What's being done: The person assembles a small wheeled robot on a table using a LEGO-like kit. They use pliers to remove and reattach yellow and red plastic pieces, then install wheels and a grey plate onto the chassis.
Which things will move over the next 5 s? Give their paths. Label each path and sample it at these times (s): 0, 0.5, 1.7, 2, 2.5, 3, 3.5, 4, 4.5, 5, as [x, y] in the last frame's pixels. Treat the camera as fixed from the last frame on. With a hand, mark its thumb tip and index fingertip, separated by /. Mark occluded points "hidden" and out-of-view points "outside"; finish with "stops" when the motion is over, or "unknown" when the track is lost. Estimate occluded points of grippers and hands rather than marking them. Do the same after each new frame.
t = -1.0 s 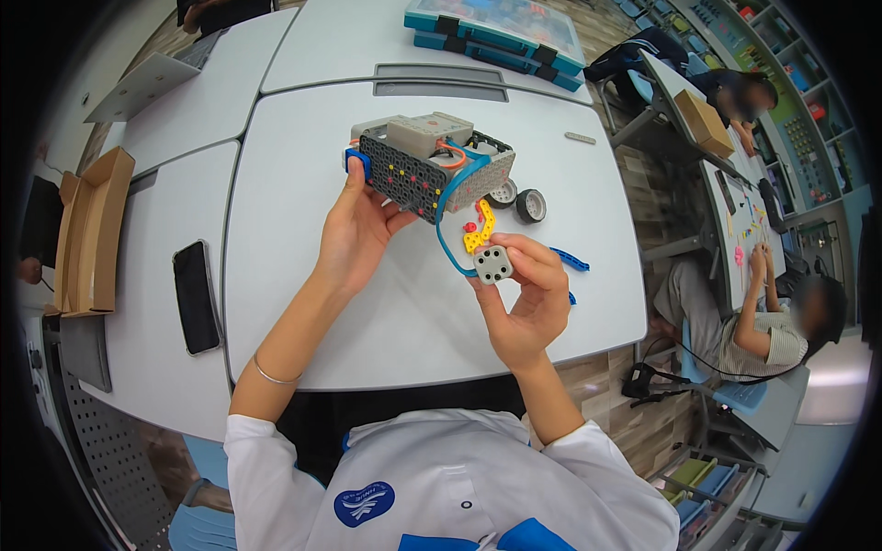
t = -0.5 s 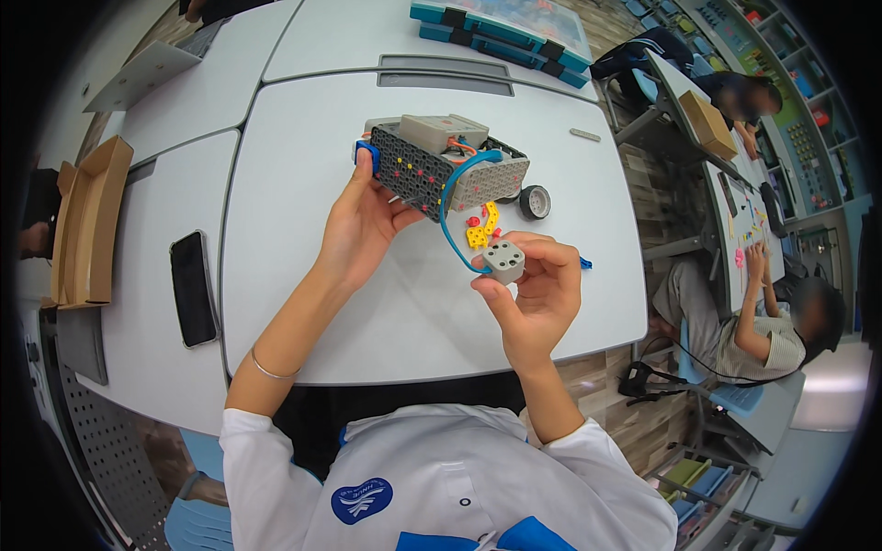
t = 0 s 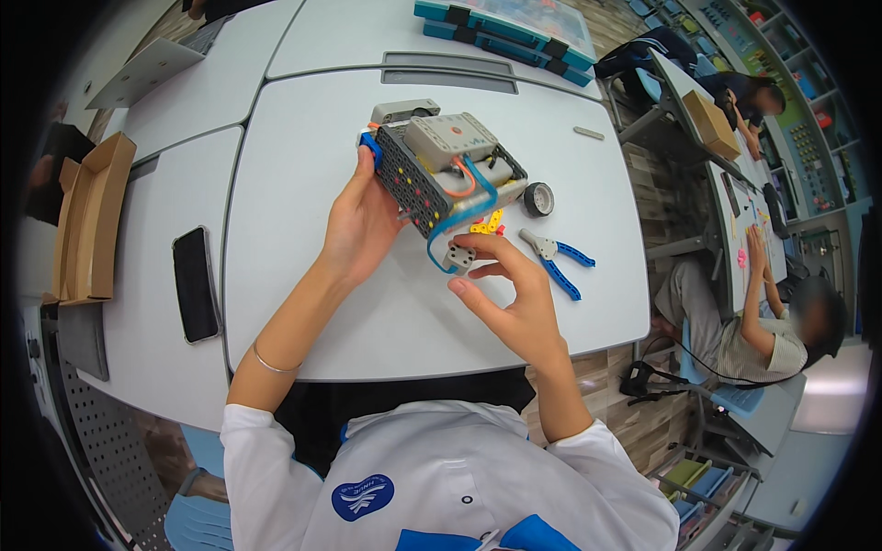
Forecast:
grey robot chassis with cables: [444, 168] [455, 200] [445, 275] [447, 273] [442, 273] [436, 271] [438, 257] [403, 212] [366, 238] [367, 232]
grey perforated plate: [485, 207] hidden [486, 275] [487, 285] [487, 292] [501, 279] [493, 229] [508, 189] [520, 177] [536, 179]
small grey cabled sensor: [459, 258] hidden hidden hidden hidden hidden hidden [465, 272] [429, 263] [433, 272]
left hand: [362, 142]/[410, 136] [352, 171]/[412, 164] [457, 292]/[457, 215] [459, 306]/[461, 227] [461, 324]/[462, 240] [459, 307]/[455, 233] [441, 267]/[431, 206] [375, 156]/[382, 145] [393, 157]/[377, 184] [409, 167]/[378, 178]
right hand: [459, 278]/[468, 239] [494, 244]/[471, 231] [458, 291]/[482, 248] [453, 309]/[482, 258] [468, 299]/[470, 257] [492, 262]/[499, 237] [492, 202]/[494, 191] [535, 167]/[533, 164] [546, 164]/[538, 157] [541, 177]/[517, 165]

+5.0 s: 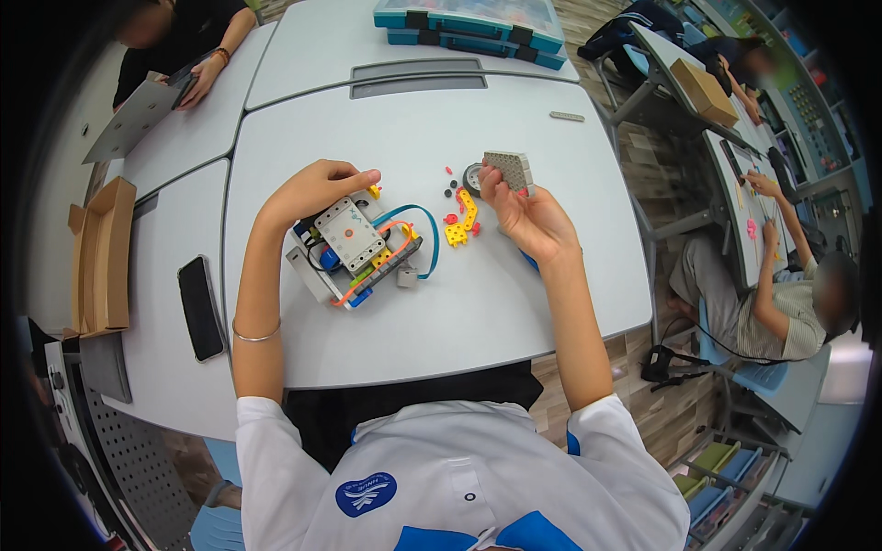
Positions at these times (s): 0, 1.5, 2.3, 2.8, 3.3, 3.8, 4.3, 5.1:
grey robot chassis with cables: [351, 244] [331, 234] stops
grey perforated plate: [507, 172] [411, 212] [430, 195] [436, 199] [434, 196] [341, 137] [373, 154] [446, 185]
blue-handled pliers: [531, 259] [531, 259] [499, 232] [495, 232] [496, 231] [513, 243] [502, 238] [508, 247]
small red pin: hidden [433, 178] [453, 182] [462, 186] [471, 191] [479, 195] hidden hidden
left hand: [380, 178]/[358, 191] [436, 200]/[442, 202] [424, 205]/[447, 176] [427, 212]/[447, 179] [431, 205]/[443, 178] [355, 153]/[372, 130] [377, 160]/[391, 143] [470, 216]/[462, 214]
right hand: [512, 169]/[486, 160] [531, 259]/[551, 225] [487, 259]/[515, 213] [483, 258]/[513, 214] [480, 259]/[509, 213] [504, 269]/[521, 234] [498, 257]/[516, 226] [498, 268]/[516, 229]

